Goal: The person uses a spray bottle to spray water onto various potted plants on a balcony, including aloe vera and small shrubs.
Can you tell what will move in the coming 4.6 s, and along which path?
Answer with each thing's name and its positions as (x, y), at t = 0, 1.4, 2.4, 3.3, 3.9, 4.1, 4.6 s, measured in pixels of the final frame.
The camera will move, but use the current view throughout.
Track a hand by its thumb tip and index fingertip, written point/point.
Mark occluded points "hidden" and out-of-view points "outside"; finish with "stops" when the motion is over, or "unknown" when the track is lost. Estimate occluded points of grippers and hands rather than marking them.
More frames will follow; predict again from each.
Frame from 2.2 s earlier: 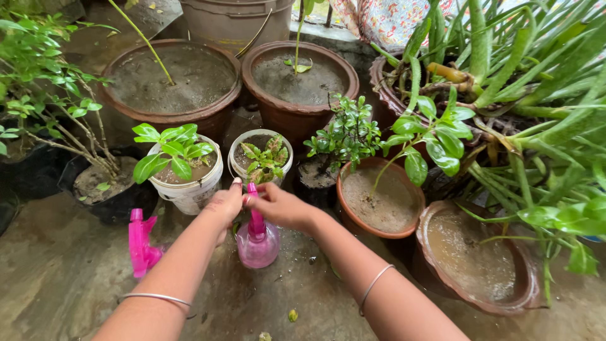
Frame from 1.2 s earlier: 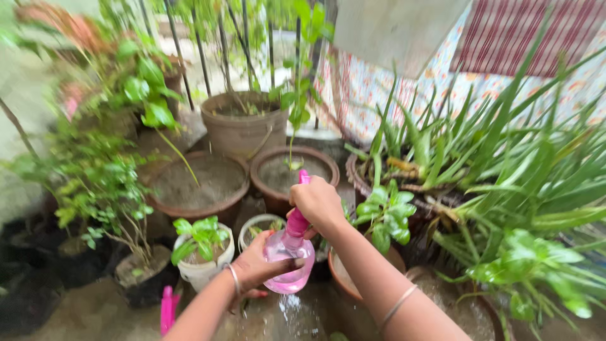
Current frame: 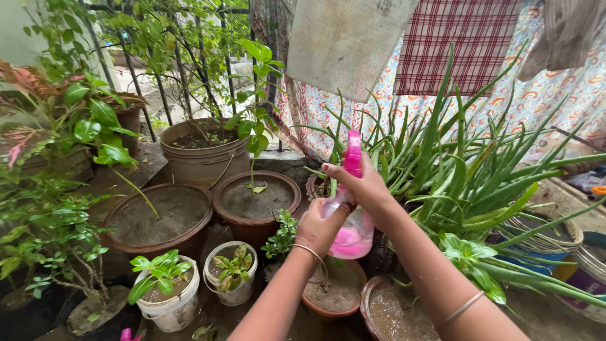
pink translucent spray bottle: (350, 207) (374, 222) (363, 235) (349, 233) (329, 226) (320, 229) (273, 225)
left hand: (350, 205)/(333, 205) (375, 218)/(352, 217) (362, 223)/(338, 230) (350, 218)/(320, 226) (328, 218)/(305, 222) (317, 217)/(295, 225) (276, 218)/(251, 221)
right hand: (328, 169)/(342, 158) (359, 184)/(359, 180) (341, 198)/(343, 199) (334, 196)/(334, 190) (316, 189)/(316, 181) (308, 191)/(312, 196) (252, 194)/(254, 175)

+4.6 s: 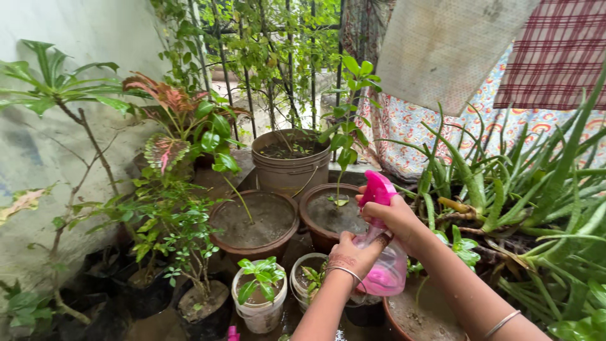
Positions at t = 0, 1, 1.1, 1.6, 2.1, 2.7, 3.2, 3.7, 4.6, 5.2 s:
pink translucent spray bottle: (382, 244) (266, 246) (257, 250) (247, 257) (232, 260) (236, 254) (256, 249) (251, 247) (302, 257) (320, 247)
left hand: (390, 238)/(353, 236) (270, 240)/(246, 243) (259, 243)/(243, 244) (250, 246)/(233, 248) (232, 251)/(217, 260) (239, 245)/(219, 250) (258, 240)/(236, 248) (256, 240)/(235, 249) (301, 244)/(289, 260) (319, 237)/(300, 249)
right hand: (363, 210)/(361, 190) (236, 220)/(229, 207) (230, 222)/(222, 204) (217, 229)/(210, 218) (197, 231)/(197, 223) (202, 226)/(201, 218) (227, 221)/(221, 209) (220, 225)/(208, 209) (269, 234)/(260, 222) (289, 222)/(289, 216)

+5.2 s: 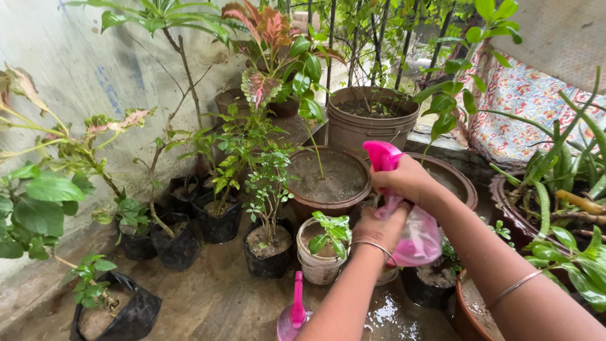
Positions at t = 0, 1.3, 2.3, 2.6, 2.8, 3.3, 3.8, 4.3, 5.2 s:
pink translucent spray bottle: (405, 216) (332, 198) (275, 192) (275, 191) (287, 190) (320, 189) (362, 194) (358, 190) (243, 168)
left hand: (410, 204)/(379, 214) (337, 193)/(304, 198) (275, 191)/(254, 194) (275, 190)/(254, 193) (286, 189)/(266, 191) (322, 186)/(297, 186) (367, 192)/(338, 196) (359, 182)/(332, 182) (223, 154)/(227, 165)
right hand: (374, 182)/(373, 176) (306, 163)/(305, 153) (250, 157)/(249, 142) (252, 154)/(252, 141) (261, 153)/(262, 143) (296, 153)/(298, 147) (338, 157)/(336, 140) (334, 146)/(335, 130) (221, 120)/(231, 121)

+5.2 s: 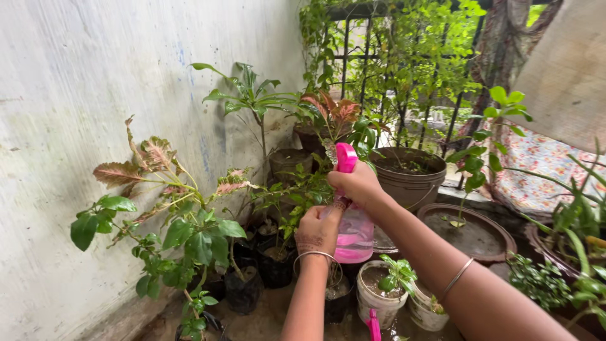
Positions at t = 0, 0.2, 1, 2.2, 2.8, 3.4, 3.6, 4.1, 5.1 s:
pink translucent spray bottle: (348, 214) (346, 216) (336, 217) (390, 191) (418, 197) (406, 196) (395, 199) (369, 203) (377, 195)
left hand: (342, 204)/(333, 212) (339, 207)/(328, 215) (330, 211)/(322, 209) (389, 177)/(373, 188) (418, 184)/(401, 193) (404, 184)/(387, 190) (395, 187)/(378, 193) (366, 190)/(351, 196) (376, 184)/(363, 191)
right hand: (330, 179)/(334, 179) (327, 183)/(330, 180) (322, 190)/(325, 185) (375, 159)/(374, 155) (401, 166)/(399, 160) (388, 165)/(384, 158) (380, 171)/(373, 159) (348, 174)/(348, 171) (360, 170)/(359, 166)

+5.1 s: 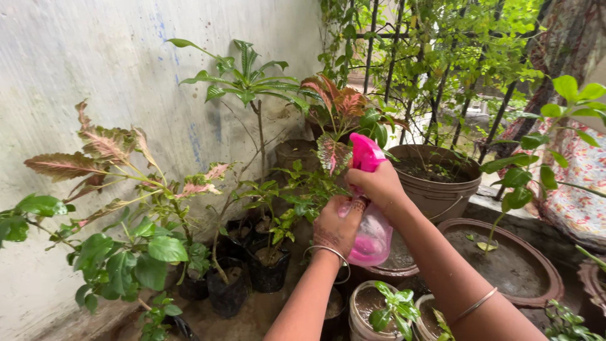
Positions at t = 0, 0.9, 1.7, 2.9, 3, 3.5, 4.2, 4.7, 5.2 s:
pink translucent spray bottle: (367, 212) (374, 220) (349, 225) (350, 221) (341, 219) (303, 211) (312, 210) (346, 200) (366, 204)
left hand: (365, 200)/(351, 204) (369, 207)/(358, 211) (344, 210)/(336, 215) (341, 208)/(340, 214) (333, 205)/(335, 205) (287, 197)/(300, 197) (296, 201)/(299, 209) (333, 192)/(329, 200) (357, 194)/(346, 206)
right hand: (349, 178)/(350, 173) (349, 187)/(348, 175) (329, 189)/(331, 186) (332, 182)/(333, 183) (329, 182)/(329, 185) (286, 172)/(287, 156) (299, 174)/(304, 176) (328, 163)/(327, 164) (348, 169)/(346, 165)

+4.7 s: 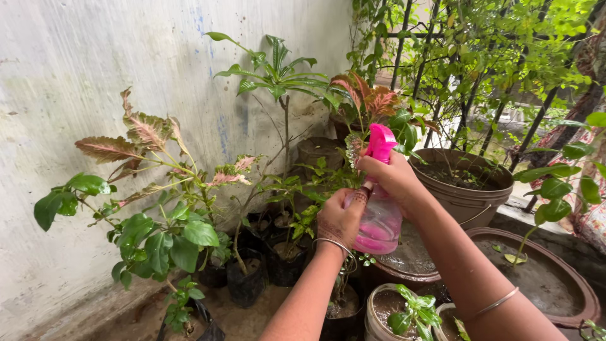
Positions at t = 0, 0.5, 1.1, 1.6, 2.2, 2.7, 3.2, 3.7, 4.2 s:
pink translucent spray bottle: (378, 201) (398, 206) (424, 213) (439, 214) (448, 210) (461, 213) (472, 222) (467, 225) (462, 224)
left hand: (366, 191)/(360, 200) (390, 195)/(376, 206) (418, 202)/(399, 206) (435, 204)/(416, 203) (449, 196)/(426, 194) (459, 199)/(436, 201) (470, 210)/(449, 208) (461, 212)/(446, 209) (451, 208)/(447, 212)
right hand: (362, 163)/(361, 163) (382, 169)/(380, 165) (411, 174)/(403, 163) (428, 174)/(423, 170) (437, 167)/(433, 163) (454, 169)/(446, 158) (467, 182)/(460, 171) (455, 183)/(449, 176) (450, 183)/(447, 184)

